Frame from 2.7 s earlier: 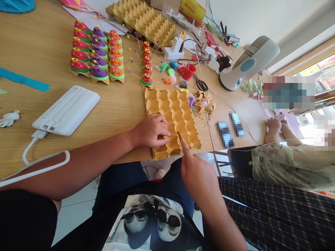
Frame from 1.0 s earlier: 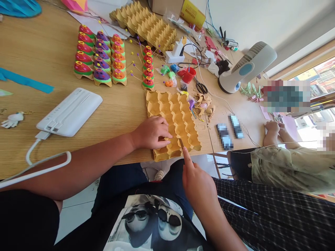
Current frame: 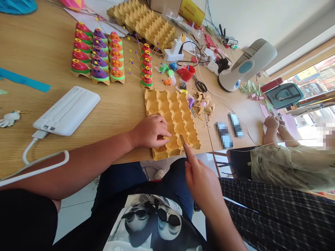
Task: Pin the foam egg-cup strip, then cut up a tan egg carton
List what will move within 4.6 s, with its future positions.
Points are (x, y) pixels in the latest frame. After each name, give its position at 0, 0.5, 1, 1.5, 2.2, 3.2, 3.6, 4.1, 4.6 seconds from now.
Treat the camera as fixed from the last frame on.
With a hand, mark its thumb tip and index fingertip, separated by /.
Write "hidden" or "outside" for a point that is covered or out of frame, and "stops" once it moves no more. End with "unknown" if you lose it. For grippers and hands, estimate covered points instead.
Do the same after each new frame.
utility knife: (184, 143) (182, 142) (182, 142) (180, 139) (181, 140) (180, 136) (179, 135) (178, 133) (180, 136)
right hand: (189, 164)/(186, 145) (187, 162)/(184, 143) (186, 164)/(184, 144) (184, 160)/(182, 141) (186, 158)/(183, 139) (188, 150)/(183, 136) (186, 148)/(181, 135) stops

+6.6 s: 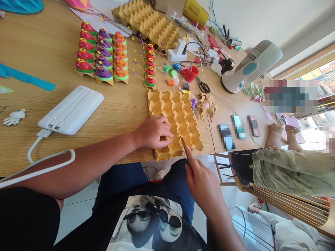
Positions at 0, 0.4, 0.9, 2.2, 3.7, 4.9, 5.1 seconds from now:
utility knife: (184, 145) (183, 143) (184, 143) (183, 142) (183, 140) (183, 141) (182, 138)
right hand: (189, 166)/(187, 146) (188, 165)/(186, 144) (186, 161)/(185, 142) (188, 162)/(185, 142) (188, 160)/(185, 140) (187, 161)/(185, 142) (185, 156)/(184, 138)

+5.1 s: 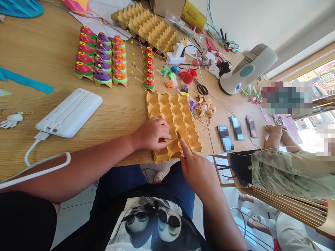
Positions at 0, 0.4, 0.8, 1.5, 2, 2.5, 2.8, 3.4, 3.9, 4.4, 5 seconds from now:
utility knife: (180, 139) (180, 140) (180, 140) (182, 145) (181, 143) (182, 145) (182, 145) (181, 143) (182, 144) (183, 145) (182, 149)
right hand: (184, 158)/(182, 140) (183, 160)/(182, 141) (184, 160)/(182, 142) (186, 166)/(184, 145) (186, 166)/(184, 145) (187, 166)/(185, 145) (187, 166)/(185, 146) (184, 163)/(183, 144) (186, 165)/(184, 145) (187, 166)/(185, 146) (189, 171)/(186, 151)

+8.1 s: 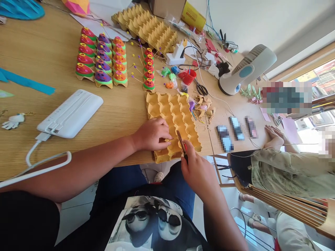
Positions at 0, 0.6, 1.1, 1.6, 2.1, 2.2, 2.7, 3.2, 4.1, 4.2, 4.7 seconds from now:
utility knife: (182, 144) (184, 148) (185, 148) (184, 148) (184, 148) (184, 147) (185, 148) (185, 149) (184, 150) stops
right hand: (185, 157)/(185, 141) (190, 168)/(187, 150) (190, 168)/(187, 149) (189, 169)/(187, 150) (188, 170)/(187, 151) (189, 170)/(187, 150) (190, 170)/(187, 150) (190, 170)/(188, 151) (189, 171)/(187, 152) (188, 171)/(186, 151) (187, 174)/(186, 154)

